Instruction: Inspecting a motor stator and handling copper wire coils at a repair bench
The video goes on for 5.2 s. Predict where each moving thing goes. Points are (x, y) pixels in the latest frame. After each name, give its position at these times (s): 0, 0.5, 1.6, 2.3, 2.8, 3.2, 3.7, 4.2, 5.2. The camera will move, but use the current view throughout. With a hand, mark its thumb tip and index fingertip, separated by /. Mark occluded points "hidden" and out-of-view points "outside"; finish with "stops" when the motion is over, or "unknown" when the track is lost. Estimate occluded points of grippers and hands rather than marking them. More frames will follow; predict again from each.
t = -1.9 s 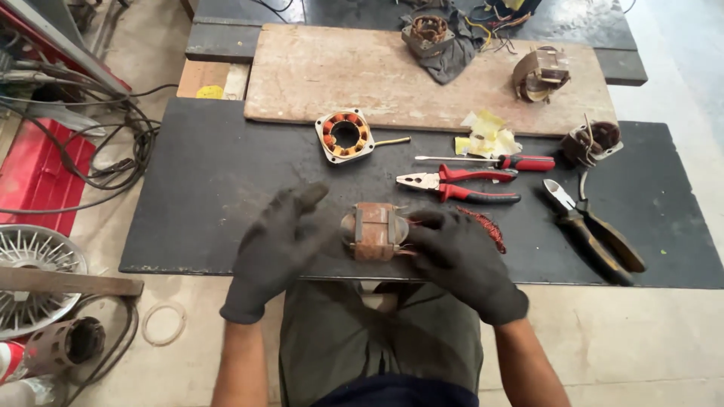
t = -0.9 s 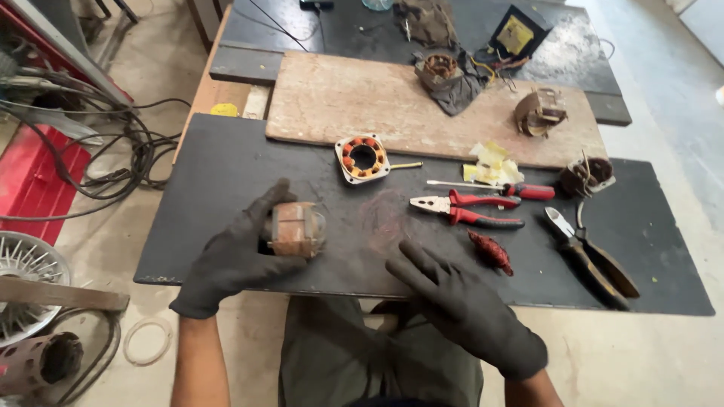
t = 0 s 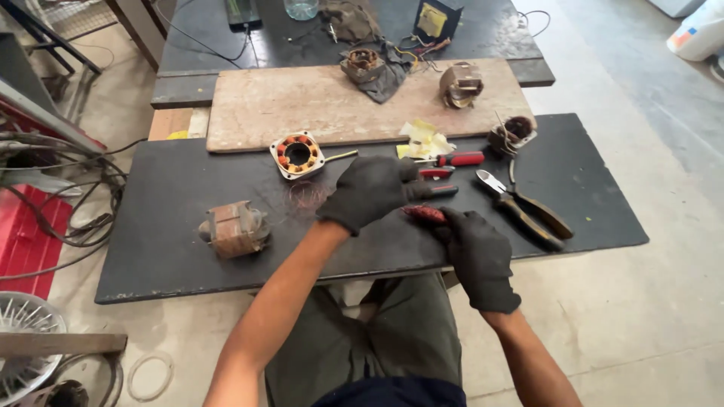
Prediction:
reddish wound copper wire bundle: (428, 214) (441, 254) outside outside (516, 376) (486, 364) outside (439, 392) (434, 355)
loose tangle of thin copper wire: (307, 197) hidden (323, 351) (323, 359) (312, 362) (313, 359) (313, 355) (310, 354) (354, 365)
left hand: (432, 193)/(418, 184) outside/(514, 394) (416, 357)/(421, 382) (445, 399)/outside outside outside (417, 405)/outside outside outside
right hand: (446, 242)/(445, 210) (453, 262)/(443, 268) (550, 392)/(531, 402) (545, 403)/(518, 396) (540, 373)/(509, 374) (522, 382)/(507, 382) outside (495, 396)/(493, 397) (497, 391)/(494, 388)

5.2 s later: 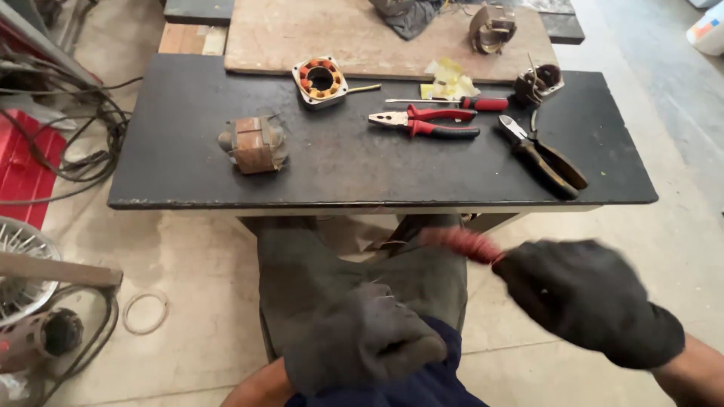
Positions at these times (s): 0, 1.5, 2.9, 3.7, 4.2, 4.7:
reddish wound copper wire bundle: (464, 243) (471, 355) (490, 325) (494, 372) (463, 329) (467, 316)
loose tangle of thin copper wire: (379, 258) hidden (366, 232) (357, 230) (364, 238) (353, 239)
left hand: (405, 348)/(408, 357) (432, 319)/(405, 338) (399, 280)/(416, 265) (428, 259)/(431, 266) (438, 293)/(423, 315) (441, 311)/(438, 320)
right hand: (511, 296)/(506, 297) (505, 286)/(510, 288) (520, 327)/(537, 334) (528, 351)/(555, 351) (488, 330)/(506, 331) (493, 319)/(511, 324)

